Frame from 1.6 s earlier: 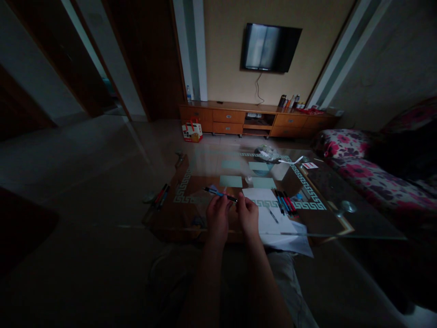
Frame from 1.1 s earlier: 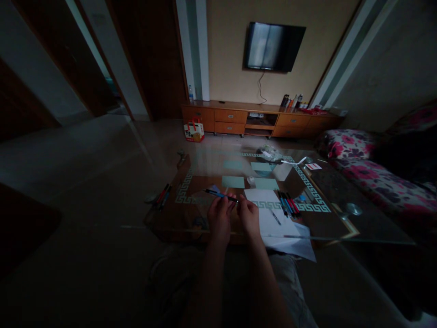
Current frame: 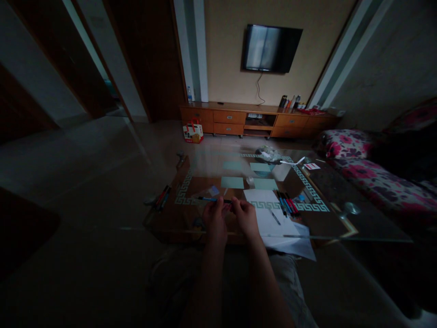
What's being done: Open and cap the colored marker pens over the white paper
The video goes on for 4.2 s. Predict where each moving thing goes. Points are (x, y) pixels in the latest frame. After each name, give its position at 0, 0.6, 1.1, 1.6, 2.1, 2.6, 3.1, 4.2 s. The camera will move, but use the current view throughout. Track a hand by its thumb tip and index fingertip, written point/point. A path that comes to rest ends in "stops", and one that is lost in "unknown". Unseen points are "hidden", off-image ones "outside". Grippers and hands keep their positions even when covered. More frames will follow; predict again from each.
blue and black pen: (216, 200) (215, 202) (217, 202) (217, 202) (217, 203) (217, 203) (214, 204) (205, 206)
black pen grip sleeve: (227, 201) (227, 201) (230, 200) (229, 201) (230, 201) (229, 201) (226, 200) (215, 200)
small silver pen tip: hidden hidden (235, 200) (235, 201) (235, 200) (234, 200) hidden (228, 207)
left hand: (222, 200)/(220, 203) (221, 200)/(219, 199) (225, 200)/(222, 199) (225, 200)/(222, 200) (225, 200)/(222, 200) (224, 199)/(222, 200) (221, 198)/(220, 201) (209, 199)/(210, 203)
right hand: (235, 199)/(232, 210) (235, 199)/(230, 202) (242, 197)/(241, 197) stops

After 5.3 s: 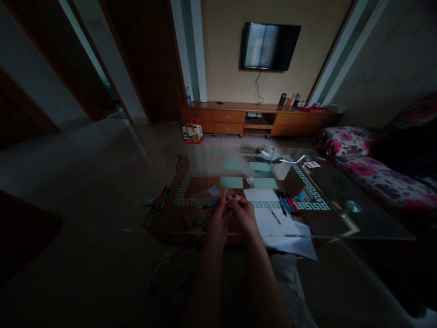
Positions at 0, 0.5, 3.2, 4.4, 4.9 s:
left hand: (225, 199)/(225, 198) (227, 200)/(225, 197) (218, 198)/(223, 213) (212, 197)/(218, 213) (204, 200)/(212, 214)
right hand: (232, 197)/(233, 204) (238, 194)/(238, 202) (239, 194)/(235, 198) (250, 193)/(245, 190) (239, 197)/(238, 196)

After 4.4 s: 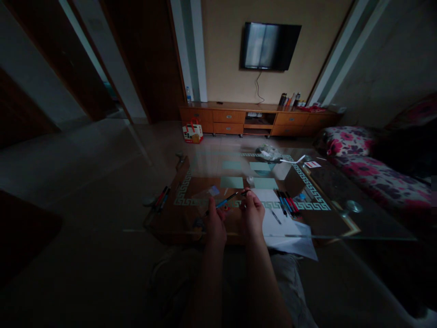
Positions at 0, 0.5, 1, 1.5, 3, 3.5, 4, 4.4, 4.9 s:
blue and black pen: (218, 206) (214, 203) (211, 204) (210, 204) (225, 204) (224, 204) (226, 201) (226, 194) (225, 199)
black pen grip sleeve: (231, 197) (234, 198) (232, 206) (231, 207) hidden hidden hidden hidden hidden
left hand: (212, 197)/(218, 213) (204, 200)/(212, 214) (201, 202)/(208, 215) (200, 202)/(207, 215) unknown
right hand: (250, 193)/(245, 190) (239, 197)/(238, 196) (233, 207)/(231, 201) (231, 209)/(229, 202) (237, 195)/(237, 203) (237, 195)/(237, 202) (241, 193)/(236, 198) (244, 193)/(241, 198) (242, 193)/(240, 201)

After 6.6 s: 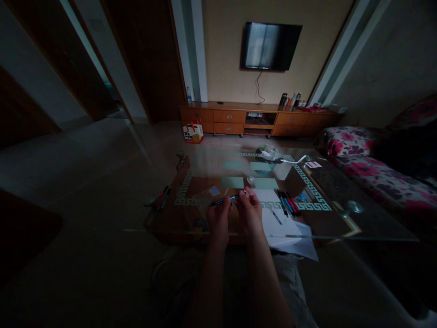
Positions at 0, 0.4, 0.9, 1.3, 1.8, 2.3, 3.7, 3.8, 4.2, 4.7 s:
blue and black pen: (226, 200) (226, 199) (226, 200) (225, 202) (219, 203) (215, 203) (210, 204) stops
black pen front section: hidden (240, 192) (239, 194) (239, 195) (239, 194) (240, 193) (241, 204) stops
right hand: (243, 194)/(247, 188) (244, 194)/(249, 187) (245, 194)/(250, 188) (245, 193)/(250, 188) (246, 193)/(251, 188) (247, 193)/(252, 189) (240, 204)/(238, 199) stops

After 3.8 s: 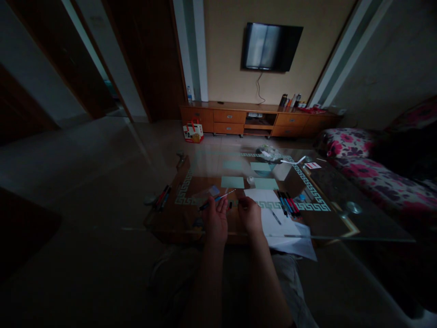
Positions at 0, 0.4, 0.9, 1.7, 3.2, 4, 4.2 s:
right hand: (240, 205)/(238, 199) (240, 204)/(239, 200) (240, 205)/(238, 199) (237, 209)/(233, 202) (242, 196)/(239, 190) (244, 207)/(241, 202) (243, 207)/(240, 203)

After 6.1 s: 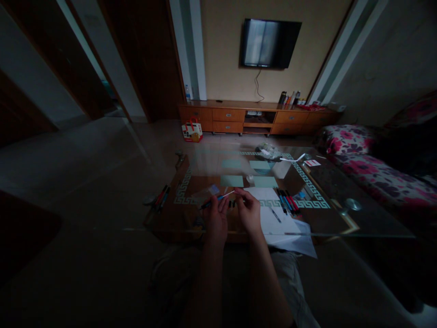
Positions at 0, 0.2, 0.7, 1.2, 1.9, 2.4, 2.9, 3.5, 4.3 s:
blue and black pen: (212, 202) (211, 202) (211, 202) (209, 203) (210, 203) (210, 203) (225, 202) (232, 201) (217, 205)
thin white ink refill: (229, 193) (233, 193) (251, 198) (234, 205) (230, 210) stops
left hand: (217, 197)/(217, 197) (216, 197)/(216, 197) (214, 197)/(214, 198) (212, 197)/(213, 198) (212, 197)/(214, 198) (213, 197)/(214, 197) (238, 201)/(233, 198) (239, 201)/(229, 194) (224, 205)/(220, 202)
right hand: (240, 195)/(236, 190) (250, 194)/(246, 190) (253, 194)/(258, 191) (243, 199)/(243, 199) (238, 209)/(238, 204) (246, 197)/(246, 196) (246, 193)/(244, 191) (250, 197)/(250, 193) (252, 192)/(253, 195)

